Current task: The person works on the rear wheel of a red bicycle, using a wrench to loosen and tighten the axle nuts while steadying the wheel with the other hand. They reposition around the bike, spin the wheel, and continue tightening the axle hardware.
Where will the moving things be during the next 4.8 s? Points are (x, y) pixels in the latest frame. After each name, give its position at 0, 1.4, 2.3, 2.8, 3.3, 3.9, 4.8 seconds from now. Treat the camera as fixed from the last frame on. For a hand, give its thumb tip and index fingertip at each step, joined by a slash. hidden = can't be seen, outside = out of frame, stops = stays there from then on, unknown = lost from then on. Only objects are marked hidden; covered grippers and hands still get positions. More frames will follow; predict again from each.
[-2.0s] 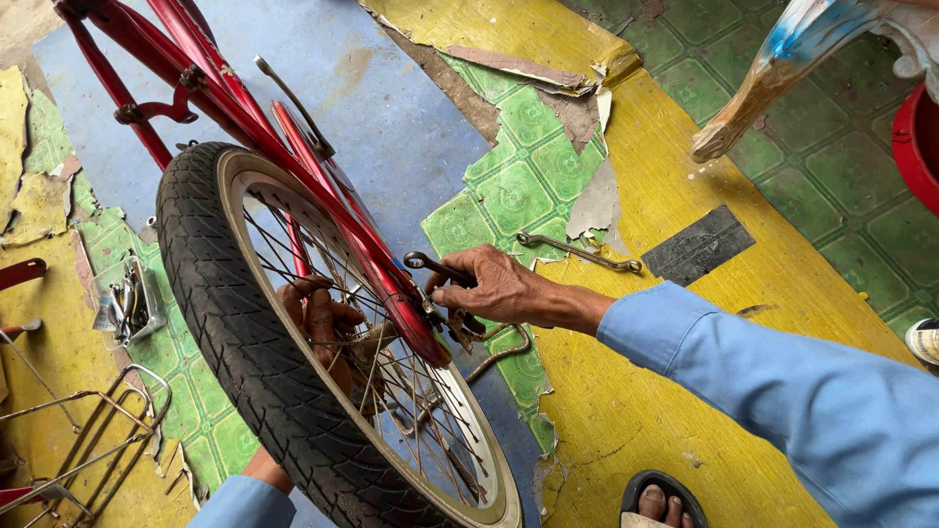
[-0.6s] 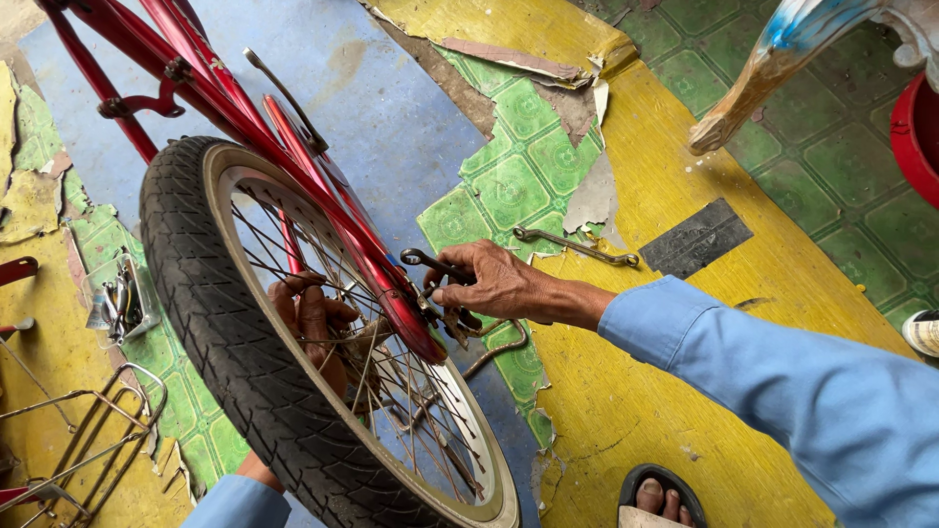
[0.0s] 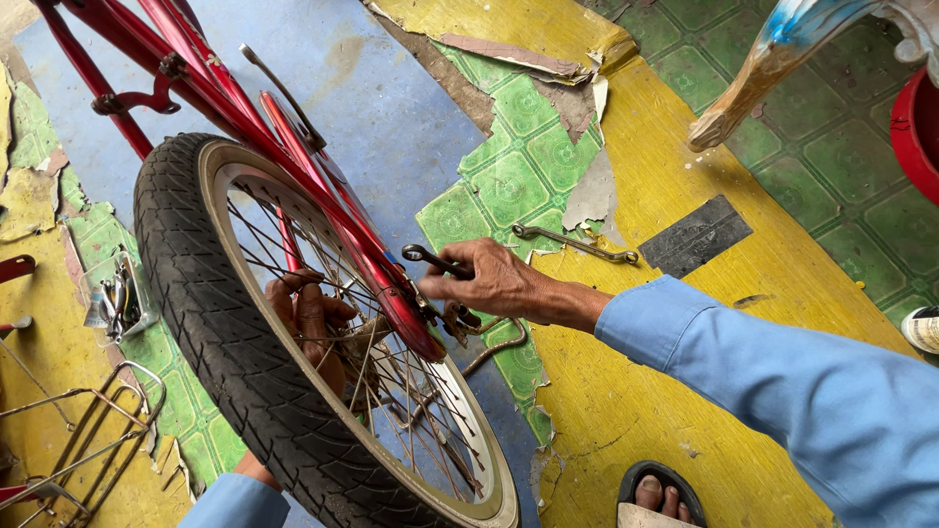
dark ring wrench: (443, 265) (444, 255) stops

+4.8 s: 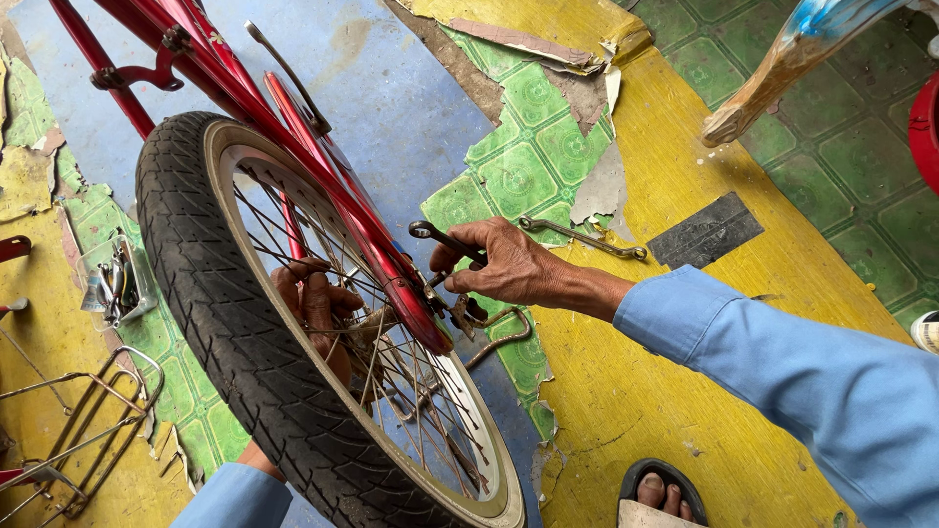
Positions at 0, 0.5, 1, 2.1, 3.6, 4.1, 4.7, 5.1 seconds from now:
dark ring wrench: (453, 243) (459, 246) (456, 245) (479, 255) (510, 240) (511, 235) (493, 230) (500, 229)
small axle nut: (440, 277) (441, 278) (442, 275) hidden (484, 245) stops
left hand: (313, 279)/(321, 268) (315, 279)/(323, 269) (311, 281)/(320, 268) (312, 282)/(317, 270) (312, 284)/(321, 271) (314, 286)/(322, 272) (316, 291)/(322, 276) (318, 309)/(324, 291)
right hand: (450, 285)/(442, 269) (442, 269)/(446, 277) (452, 285)/(443, 271) (469, 284)/(478, 276) (506, 252)/(510, 234) (512, 242)/(513, 236) (485, 238)/(489, 242) (511, 232)/(492, 221)

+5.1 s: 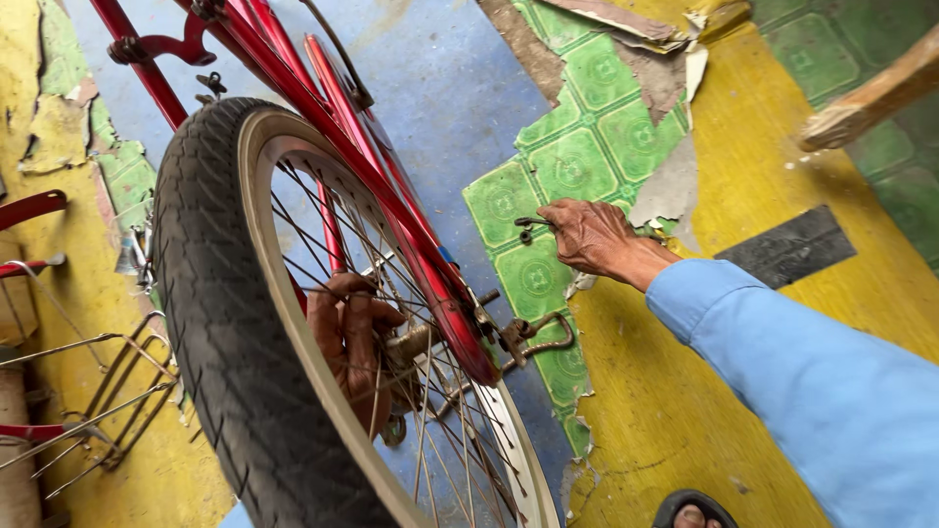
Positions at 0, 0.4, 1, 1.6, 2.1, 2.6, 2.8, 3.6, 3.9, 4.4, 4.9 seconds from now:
dark ring wrench: (546, 221) (534, 240) (540, 198) hidden hidden hidden hidden hidden hidden hidden hidden
left hand: (352, 307)/(359, 286) (351, 315)/(359, 293) (368, 319)/(374, 283) (435, 244)/(434, 227) (371, 279)/(364, 279) (403, 335)/(396, 321) (405, 333)/(393, 328) (407, 307)/(403, 328) (402, 309)/(412, 332) (399, 305)/(406, 330) (401, 314)/(409, 328)
right hand: (557, 226)/(537, 212) (550, 257)/(529, 236) (518, 205)/(522, 219) (453, 120)/(473, 137) (427, 176)/(421, 135) (462, 165)/(483, 94) (517, 148)/(535, 153) (526, 156)/(538, 187) (525, 156)/(538, 187) (534, 152)/(539, 187) (532, 147)/(530, 193)

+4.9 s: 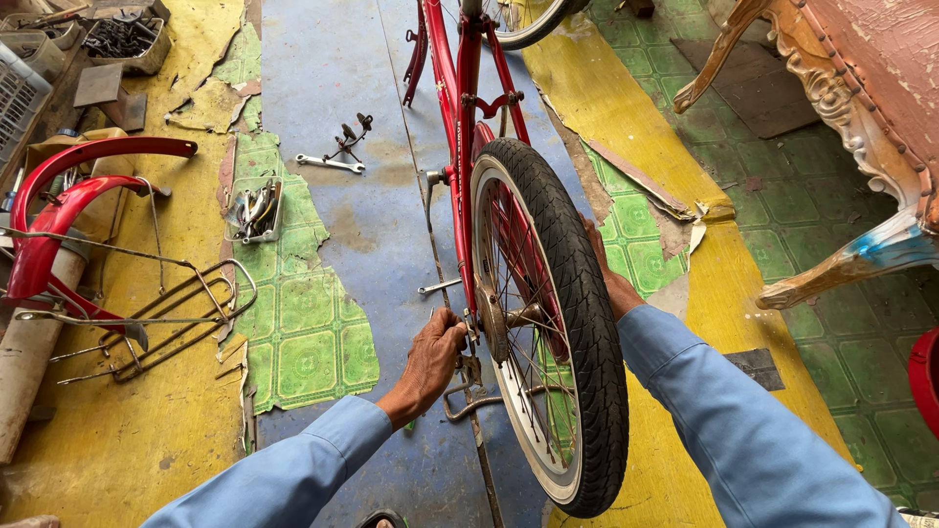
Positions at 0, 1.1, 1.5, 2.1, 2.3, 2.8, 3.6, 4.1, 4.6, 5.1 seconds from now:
right hand: (590, 243)/(567, 278) (583, 249)/(568, 279) (582, 248)/(572, 275) (581, 249)/(570, 281) (582, 249)/(570, 280) (587, 248)/(568, 279) (579, 254)/(574, 253) (587, 246)/(573, 267) (580, 254)/(573, 255) (587, 246)/(571, 274)

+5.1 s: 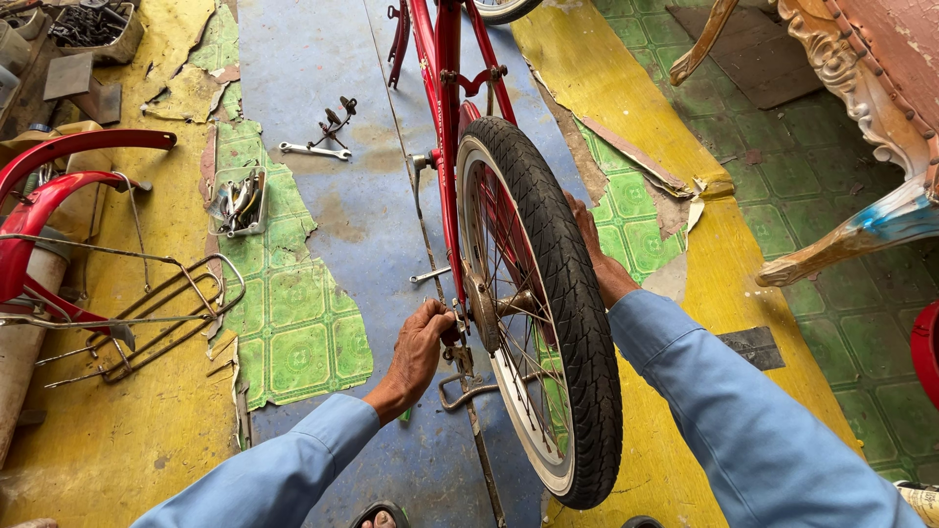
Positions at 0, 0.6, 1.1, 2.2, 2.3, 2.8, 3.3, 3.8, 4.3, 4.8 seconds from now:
right hand: (581, 227)/(567, 257) (567, 244)/(566, 237) (580, 227)/(564, 253) (529, 226)/(547, 184) (518, 216)/(536, 159) (542, 252)/(554, 189) (523, 209)/(533, 158) (519, 206)/(531, 153) (550, 210)/(552, 199) (529, 220)/(537, 165)

